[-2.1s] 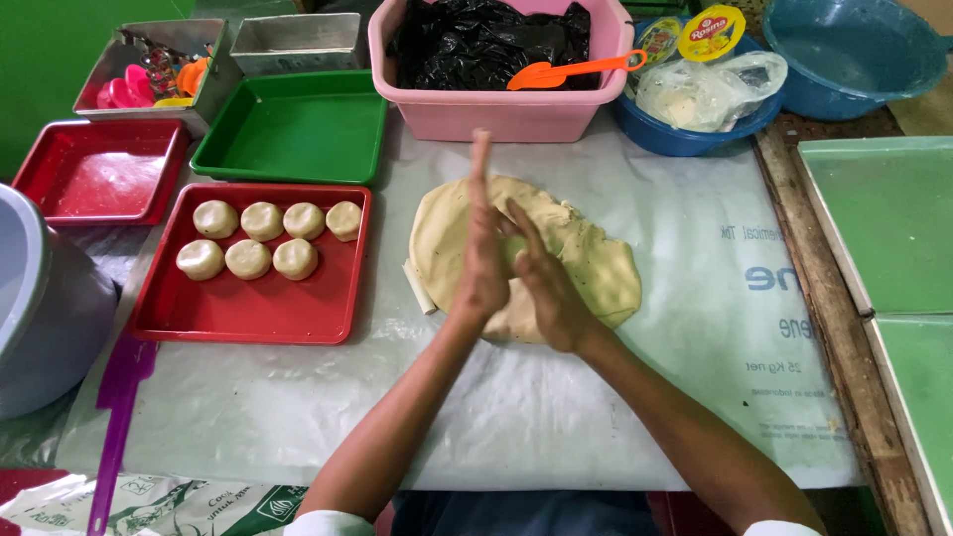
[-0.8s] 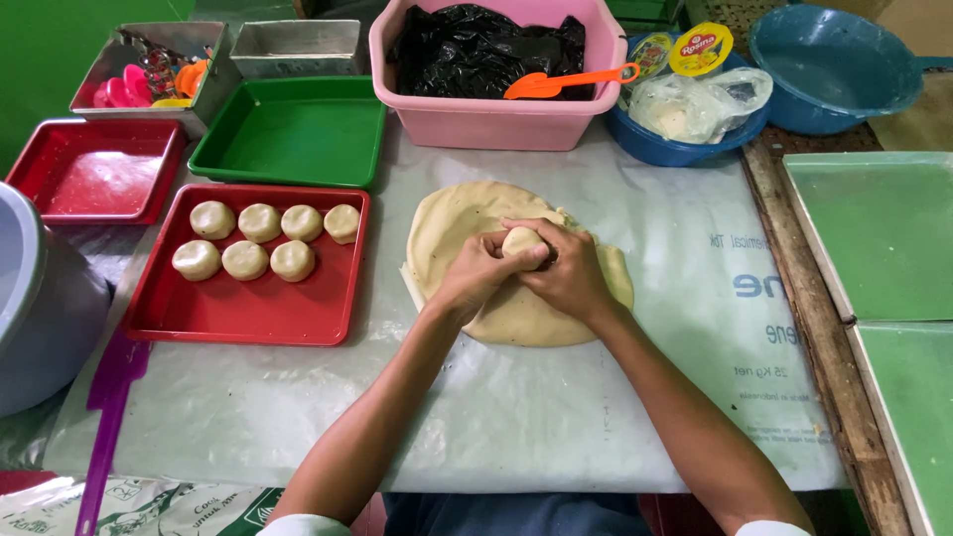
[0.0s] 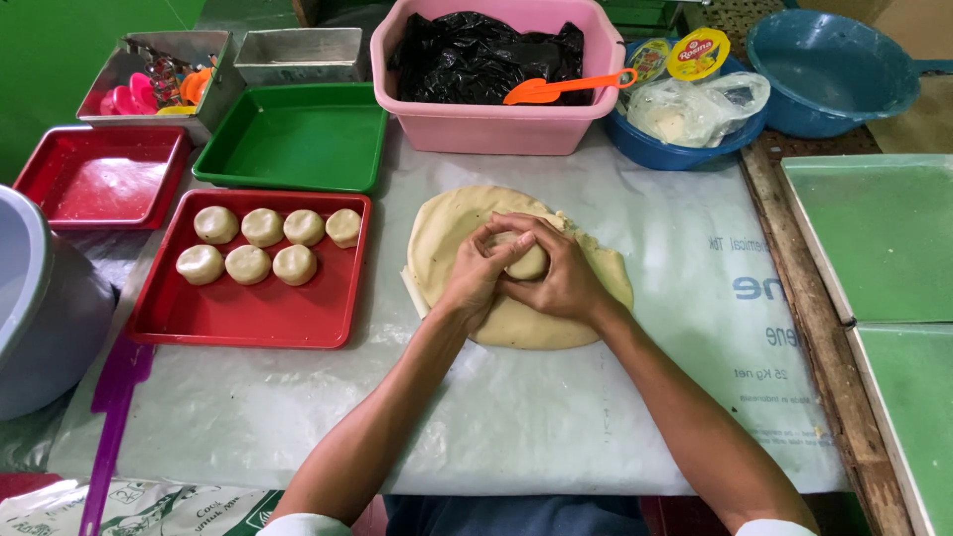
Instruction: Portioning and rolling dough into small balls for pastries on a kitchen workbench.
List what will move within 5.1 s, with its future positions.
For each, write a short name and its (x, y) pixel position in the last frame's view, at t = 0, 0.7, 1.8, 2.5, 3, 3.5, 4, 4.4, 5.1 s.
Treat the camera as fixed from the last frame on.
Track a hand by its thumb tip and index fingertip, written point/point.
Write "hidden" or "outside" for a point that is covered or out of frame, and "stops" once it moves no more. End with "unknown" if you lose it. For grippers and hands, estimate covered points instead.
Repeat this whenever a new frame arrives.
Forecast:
small round dough ball: (524, 259) (528, 259) (525, 261) (530, 261) (520, 254) (506, 254) (505, 252) stops
left hand: (531, 238)/(520, 227) (545, 264)/(510, 206) (539, 254)/(510, 209) (543, 265)/(505, 208) (511, 223)/(507, 212) (539, 255)/(524, 217) (535, 274)/(515, 206) stops
right hand: (494, 281)/(492, 231) (516, 278)/(501, 249) (510, 275)/(501, 247) (511, 276)/(498, 241) (501, 286)/(506, 240) (512, 270)/(499, 237) (504, 264)/(487, 234) (517, 264)/(491, 232) (500, 275)/(484, 234)

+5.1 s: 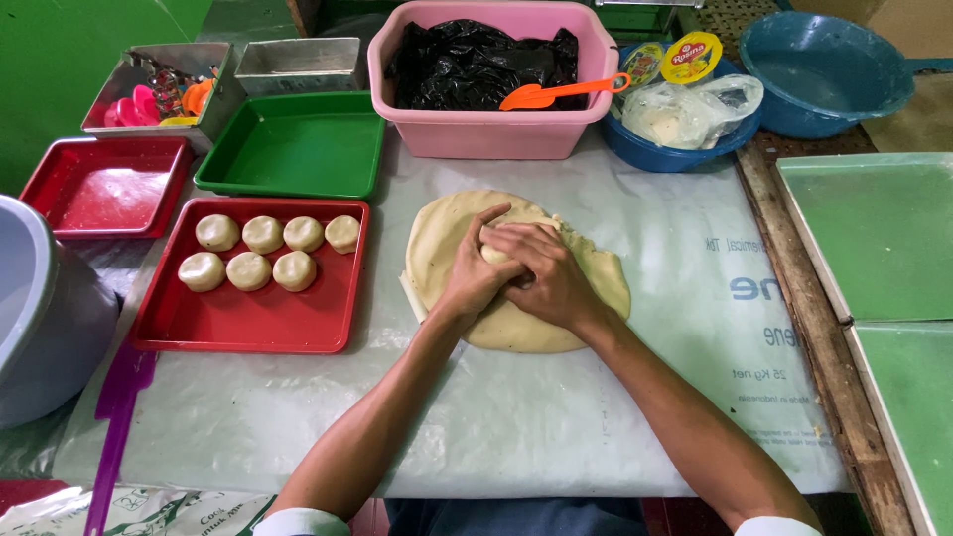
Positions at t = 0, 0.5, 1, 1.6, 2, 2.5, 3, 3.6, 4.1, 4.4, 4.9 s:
small round dough ball: (496, 253) (496, 255) (497, 252) (495, 251) (502, 245) (512, 231) (518, 254) (524, 250) stops
left hand: (533, 270)/(510, 206) (539, 269)/(516, 206) (531, 268)/(510, 204) (532, 267)/(512, 205) (535, 258)/(511, 204) (502, 218)/(514, 212) (527, 241)/(507, 199) (534, 259)/(507, 206) (520, 241)/(504, 206) (542, 273)/(512, 207) (523, 243)/(510, 213)
right hand: (498, 276)/(481, 236) (504, 273)/(483, 243) (500, 269)/(487, 235) (500, 271)/(487, 242) (514, 252)/(500, 230) (496, 259)/(508, 202) (503, 268)/(493, 221) (505, 266)/(493, 228) (488, 279)/(491, 237) (505, 256)/(500, 233) (503, 262)/(499, 243)

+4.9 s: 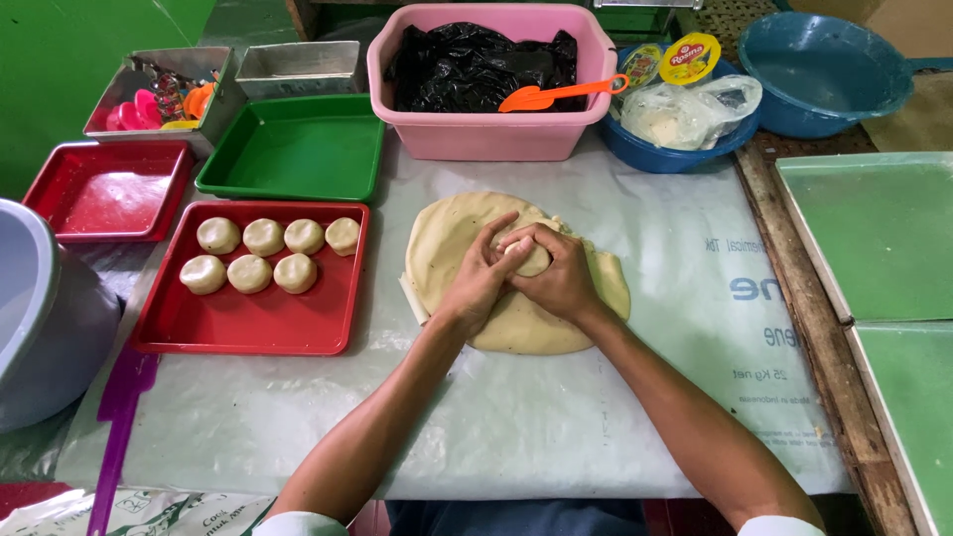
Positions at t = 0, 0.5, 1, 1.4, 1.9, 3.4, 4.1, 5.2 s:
small round dough ball: (529, 258) (522, 247) (532, 257) (533, 252) (527, 237) (507, 225) (510, 225) (513, 243)
left hand: (523, 245)/(511, 215) (530, 249)/(514, 215) (522, 239)/(520, 212) (549, 266)/(529, 210) (522, 236)/(520, 214) (476, 211)/(499, 203) (477, 207)/(504, 199) (517, 237)/(484, 205)
right hand: (504, 264)/(499, 245) (507, 264)/(514, 226) (498, 271)/(508, 244) (512, 268)/(507, 245) (499, 258)/(501, 217) (502, 247)/(504, 232) (510, 233)/(527, 195) (501, 260)/(505, 220)

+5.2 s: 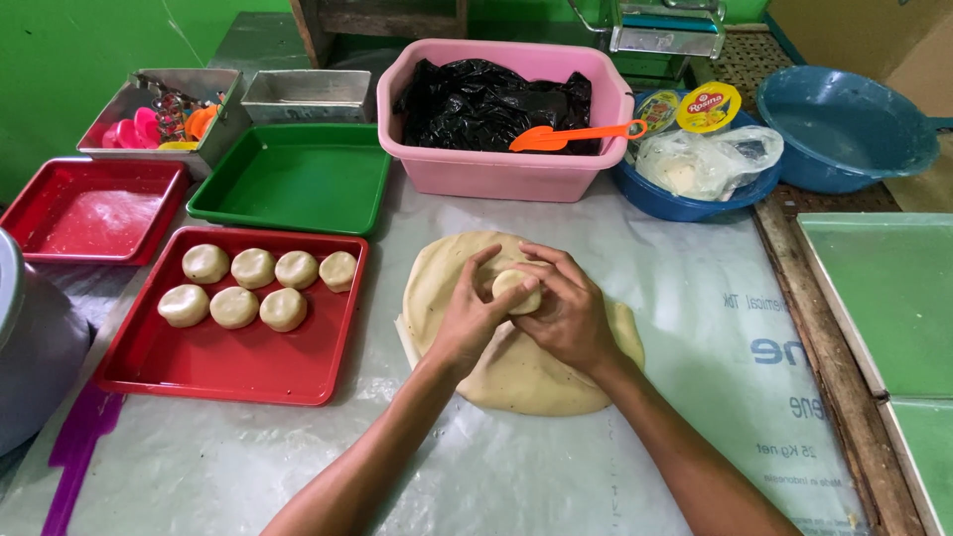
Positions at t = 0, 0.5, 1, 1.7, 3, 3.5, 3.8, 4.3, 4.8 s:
small round dough ball: (517, 292) (537, 307) (537, 307) (527, 303) (535, 298) (536, 305) (532, 309) (528, 290) (525, 297)
left hand: (522, 286)/(489, 249) (526, 289)/(507, 254) (560, 327)/(521, 253) (556, 317)/(514, 243) (527, 293)/(510, 263) (514, 280)/(512, 260) (519, 281)/(512, 260) (527, 287)/(499, 248) (545, 315)/(496, 241)
right hand: (503, 309)/(509, 268) (508, 312)/(506, 282) (516, 311)/(514, 298) (522, 314)/(515, 283) (508, 309)/(516, 278) (506, 320)/(520, 288) (495, 325)/(506, 283) (504, 320)/(510, 269) (536, 309)/(500, 270)

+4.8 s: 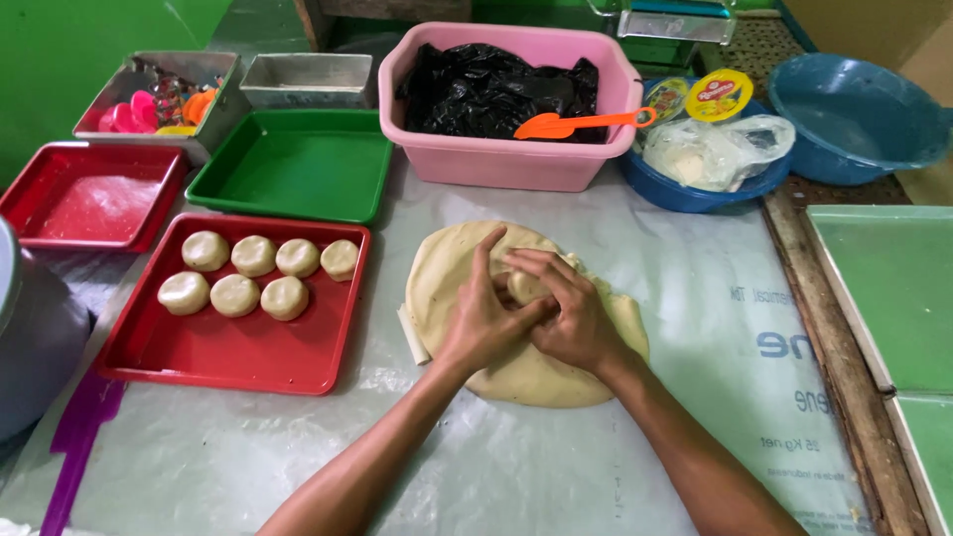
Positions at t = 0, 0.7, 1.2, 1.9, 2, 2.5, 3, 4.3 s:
small round dough ball: (526, 287) (558, 223) (321, 298) (324, 307) stops
left hand: (546, 305)/(497, 231) (497, 268)/(488, 250) (499, 274)/(475, 249) (506, 274)/(483, 253) (509, 273)/(488, 252) (528, 285)/(525, 258) (532, 283)/(528, 262) (579, 307)/(542, 244)
right hand: (536, 300)/(500, 260) (524, 275)/(504, 206) (285, 333)/(274, 295) (286, 329)/(283, 289) (292, 304)/(307, 277) (558, 243)/(558, 222) (532, 253)/(558, 263) (586, 217)/(588, 268)

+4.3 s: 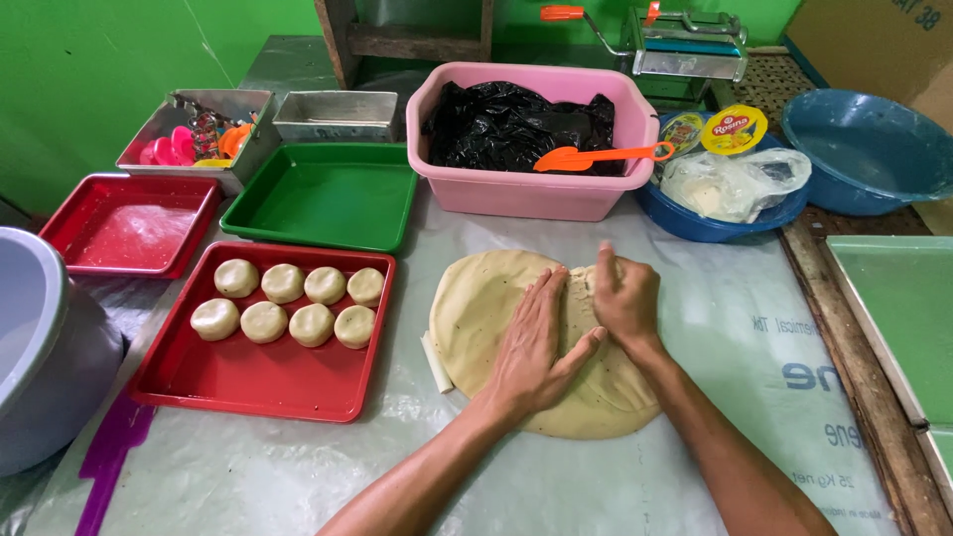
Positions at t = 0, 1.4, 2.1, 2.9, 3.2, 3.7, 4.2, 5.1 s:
left hand: (603, 337)/(565, 274) (540, 292)/(552, 277) (547, 286)/(558, 304) (539, 304)/(558, 290) (534, 283)/(554, 282) (544, 284)/(555, 291) (553, 286)/(566, 298) (552, 304)/(563, 284)
right hand: (608, 247)/(610, 298) (539, 317)/(545, 313) (552, 299)/(569, 274) (573, 280)/(569, 273) (590, 259)/(594, 250) (533, 318)/(531, 309) (570, 285)/(558, 281) (568, 284)/(558, 282)

